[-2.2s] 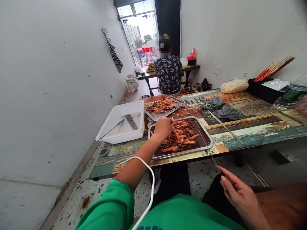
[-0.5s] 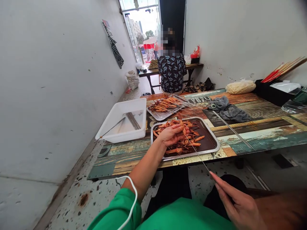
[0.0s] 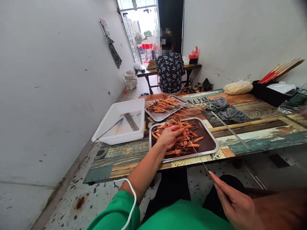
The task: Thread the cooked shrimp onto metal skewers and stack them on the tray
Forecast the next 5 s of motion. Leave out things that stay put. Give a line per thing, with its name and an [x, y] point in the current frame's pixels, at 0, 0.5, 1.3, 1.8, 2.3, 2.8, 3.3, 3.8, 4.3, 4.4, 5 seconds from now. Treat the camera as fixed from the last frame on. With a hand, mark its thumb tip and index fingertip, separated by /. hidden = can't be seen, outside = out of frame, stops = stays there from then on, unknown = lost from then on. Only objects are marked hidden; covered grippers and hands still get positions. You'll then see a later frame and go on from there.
thin metal skewer: [199, 156] [198, 155] [194, 153] [195, 153] [195, 153] [196, 153] [196, 153] [195, 153] [193, 152] stops
left hand: [185, 129]/[185, 129] [186, 129]/[185, 130] [182, 126]/[182, 127] [183, 125]/[182, 126] [182, 125]/[182, 126] [182, 126]/[182, 126] [182, 126]/[182, 127] [184, 127]/[183, 128] [184, 127]/[183, 128] [183, 127]/[183, 128] [180, 125]/[179, 126]
right hand: [216, 189]/[208, 174] [216, 188]/[208, 173] [210, 177]/[200, 172] [209, 180]/[201, 172] [213, 181]/[203, 172] [213, 182]/[204, 172] [212, 182]/[204, 172] [211, 181]/[203, 172] [207, 181]/[200, 171] [207, 178]/[197, 172] [201, 174]/[196, 167]

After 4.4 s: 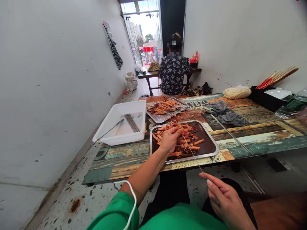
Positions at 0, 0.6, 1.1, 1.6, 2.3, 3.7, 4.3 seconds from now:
sauced orange shrimp: [180, 128] [178, 129] [178, 129] [180, 131] [181, 131] [183, 134] [186, 136]
right hand: [208, 180]/[198, 174] [201, 176]/[197, 169] [207, 179]/[200, 165] [204, 173]/[199, 166] [207, 173]/[201, 163] [206, 173]/[200, 164] [206, 171]/[200, 162]

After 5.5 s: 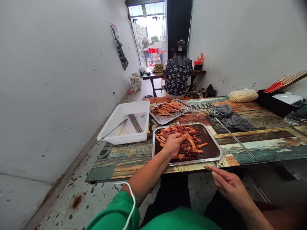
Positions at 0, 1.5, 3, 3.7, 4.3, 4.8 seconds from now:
thin metal skewer: [201, 157] [216, 150] [225, 156] [212, 129] [181, 115] hidden
sauced orange shrimp: [190, 141] [208, 138] [211, 139] [195, 116] [170, 108] hidden
left hand: [189, 134]/[188, 137] [186, 131]/[186, 129] [183, 133]/[185, 128] stops
right hand: [212, 173]/[204, 167] [224, 162]/[217, 155] [230, 162]/[231, 169] [216, 130]/[216, 138] [179, 108]/[180, 106] [240, 141]/[242, 139]

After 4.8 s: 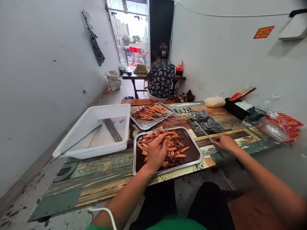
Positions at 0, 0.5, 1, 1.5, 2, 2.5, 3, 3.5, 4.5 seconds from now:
thin metal skewer: [211, 140] [211, 137] [220, 139] [209, 164] [207, 167] [203, 170] [188, 170] [184, 168] [188, 170]
sauced orange shrimp: hidden hidden hidden hidden hidden hidden [164, 149] [171, 141] [171, 142]
left hand: [166, 140]/[168, 133] [160, 138]/[161, 135] [170, 147]/[169, 149] [168, 148]/[169, 149] [167, 132]/[169, 130] [165, 146]/[158, 147] [166, 153]/[159, 153] [170, 138]/[169, 139] [170, 139]/[173, 139]
right hand: [214, 141]/[216, 139] [211, 137]/[212, 135] [224, 151]/[218, 144] [216, 179]/[208, 172] [214, 183]/[206, 178] [211, 188]/[202, 181] [199, 193]/[192, 187] [198, 192]/[189, 181] [205, 202]/[197, 185]

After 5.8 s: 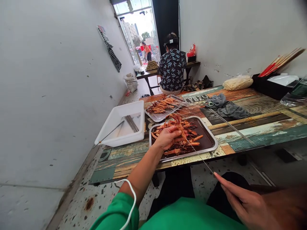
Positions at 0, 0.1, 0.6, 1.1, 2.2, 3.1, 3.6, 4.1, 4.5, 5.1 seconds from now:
thin metal skewer: [201, 158] [201, 158] [200, 156] [198, 153] [195, 150] stops
right hand: [223, 190]/[212, 175] [222, 189]/[212, 175] [220, 185]/[211, 172] [208, 171]/[201, 161] [203, 166]/[198, 155] [203, 166]/[198, 158] [204, 166]/[199, 156] [202, 164]/[197, 155] [205, 168]/[199, 158] [203, 166]/[198, 158]

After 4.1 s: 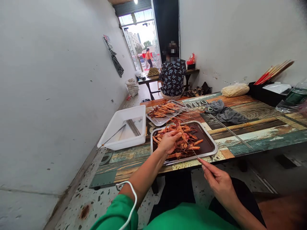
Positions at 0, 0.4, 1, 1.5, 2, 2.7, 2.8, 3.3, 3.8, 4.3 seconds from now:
sauced orange shrimp: [182, 134] [183, 134] [184, 136] [185, 136] [183, 135] [184, 137] [185, 138] [186, 140] stops
right hand: [203, 167]/[198, 159] [205, 171]/[200, 162] [204, 169]/[199, 162] [201, 164]/[196, 157] [204, 161]/[195, 154] [209, 172]/[200, 161] [209, 171]/[201, 161] [206, 169]/[199, 161] [203, 164]/[193, 159] [201, 164]/[198, 157]

